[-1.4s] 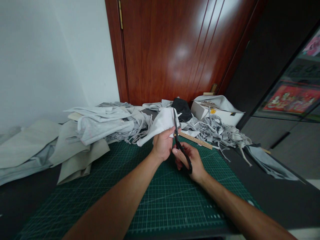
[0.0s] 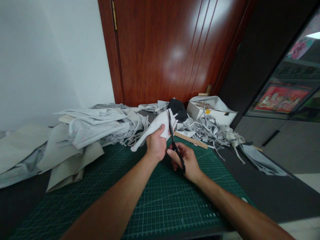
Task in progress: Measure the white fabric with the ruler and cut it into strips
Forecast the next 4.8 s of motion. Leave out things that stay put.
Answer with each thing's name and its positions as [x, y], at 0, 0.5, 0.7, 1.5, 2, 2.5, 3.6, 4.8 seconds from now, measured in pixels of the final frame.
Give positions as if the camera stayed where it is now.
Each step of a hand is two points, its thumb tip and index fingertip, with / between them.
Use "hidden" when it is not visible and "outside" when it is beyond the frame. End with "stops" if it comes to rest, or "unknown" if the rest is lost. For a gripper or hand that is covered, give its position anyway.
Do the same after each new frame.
white fabric piece: [158, 125] [158, 124] [155, 122] [149, 122] [144, 119] [140, 119] stops
black scissors: [174, 143] [172, 143] [171, 143] [170, 144] stops
left hand: [166, 124]/[162, 117] [159, 120]/[153, 114] [160, 125]/[152, 112] [158, 120]/[156, 111] [157, 117]/[150, 110] [159, 117]/[148, 109] [159, 118]/[151, 110] [161, 119]/[153, 111]
right hand: [166, 153]/[170, 151] [165, 153]/[169, 151] [164, 154]/[168, 153] [162, 158]/[168, 154] [162, 160]/[166, 155] [161, 161]/[167, 156] [162, 162]/[167, 156] [163, 158]/[167, 155]

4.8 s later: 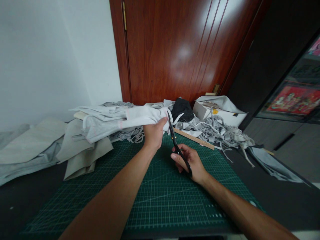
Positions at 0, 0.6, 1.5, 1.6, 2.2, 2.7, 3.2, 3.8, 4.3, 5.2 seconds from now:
left hand: [168, 117]/[160, 109] [168, 117]/[161, 110] [167, 115]/[156, 107] [168, 116]/[157, 108] [172, 119]/[164, 109] [174, 120]/[167, 111] [173, 120]/[167, 112] [169, 117]/[163, 113] stops

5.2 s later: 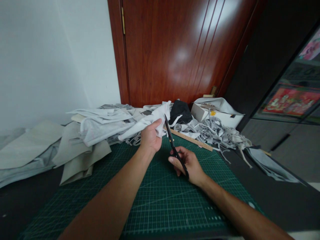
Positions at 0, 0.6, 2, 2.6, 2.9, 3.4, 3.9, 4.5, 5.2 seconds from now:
white fabric piece: [148, 121] [152, 126] [156, 127] stops
left hand: [164, 119]/[159, 115] [169, 121]/[163, 117] [170, 122]/[168, 121] stops
right hand: [167, 160]/[171, 156] [173, 155]/[173, 154] [173, 153]/[174, 153] stops

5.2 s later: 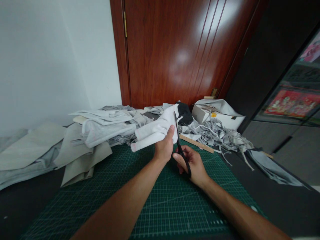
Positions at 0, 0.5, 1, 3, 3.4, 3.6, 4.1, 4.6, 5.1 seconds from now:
white fabric piece: [158, 129] [161, 131] [164, 133] hidden [171, 130] [174, 131] [164, 136] [158, 139] [156, 142]
black scissors: [179, 145] [182, 145] [185, 144] [185, 143] [186, 140] [187, 140] [183, 144] [181, 143] [180, 145]
left hand: [172, 124]/[170, 122] [177, 127]/[176, 128] [180, 130]/[180, 136] unknown
right hand: [172, 155]/[176, 153] [174, 154]/[177, 153] [177, 153]/[179, 152] [176, 151]/[180, 149] [178, 150]/[182, 149] [179, 148]/[182, 148] [179, 155]/[180, 153] [177, 154]/[180, 153] [175, 156]/[180, 154]

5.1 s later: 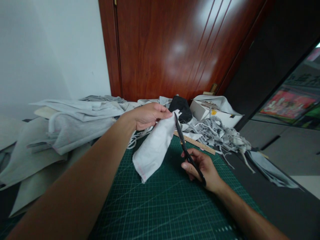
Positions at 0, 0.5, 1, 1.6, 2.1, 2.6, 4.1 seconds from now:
left hand: [176, 117]/[172, 120] [173, 119]/[170, 114] [172, 113]/[173, 112] [170, 118]/[171, 113] [171, 116]/[167, 107] [171, 114]/[167, 103] [172, 120]/[173, 109]

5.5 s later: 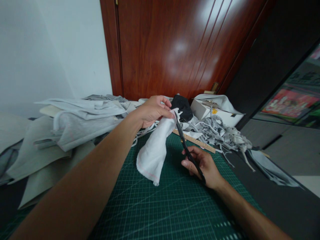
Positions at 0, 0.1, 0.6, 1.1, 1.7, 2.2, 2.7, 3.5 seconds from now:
left hand: [175, 119]/[171, 106] [174, 118]/[171, 106] [174, 114]/[172, 106] [174, 114]/[173, 115] [168, 117]/[166, 111] [169, 115]/[164, 109] [173, 119]/[168, 109] [177, 122]/[171, 109]

